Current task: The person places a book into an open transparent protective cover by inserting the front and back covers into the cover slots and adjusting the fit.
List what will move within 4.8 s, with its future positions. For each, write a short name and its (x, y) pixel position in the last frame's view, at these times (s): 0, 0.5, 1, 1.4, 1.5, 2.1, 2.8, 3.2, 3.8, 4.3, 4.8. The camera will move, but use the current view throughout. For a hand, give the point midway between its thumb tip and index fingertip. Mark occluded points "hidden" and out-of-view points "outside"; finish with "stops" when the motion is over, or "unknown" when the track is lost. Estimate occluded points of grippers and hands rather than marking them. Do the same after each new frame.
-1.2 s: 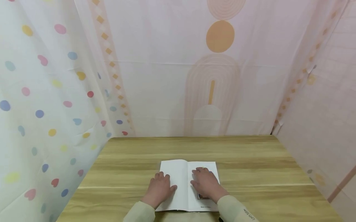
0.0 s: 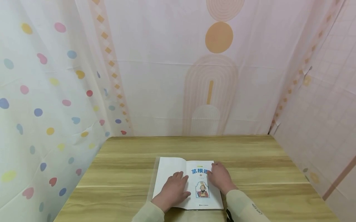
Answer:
left hand: (180, 184) (188, 192) (191, 199) (191, 200) (191, 199) (192, 199) (190, 184) (188, 170) (178, 162) (169, 161) (162, 161)
right hand: (202, 167) (203, 171) (204, 172) (204, 172) (205, 171) (206, 167) (196, 160) (189, 159) (184, 161) (199, 160) (201, 160)

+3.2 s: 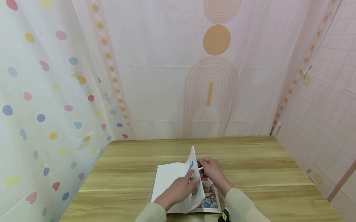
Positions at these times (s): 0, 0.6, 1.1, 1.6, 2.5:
left hand: (188, 173) (178, 164) (169, 163) (163, 164) (159, 164)
right hand: (189, 161) (184, 164) (200, 162) stops

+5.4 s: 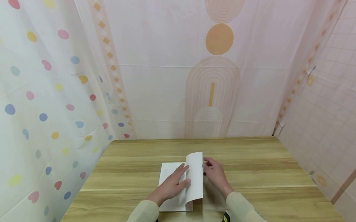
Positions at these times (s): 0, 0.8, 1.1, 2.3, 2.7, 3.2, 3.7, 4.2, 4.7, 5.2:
left hand: (181, 171) (184, 176) (184, 175) (183, 178) (184, 179) (185, 180) (186, 181) (186, 183) stops
right hand: (195, 161) (192, 165) (192, 165) (195, 167) (196, 170) (194, 171) (194, 172) stops

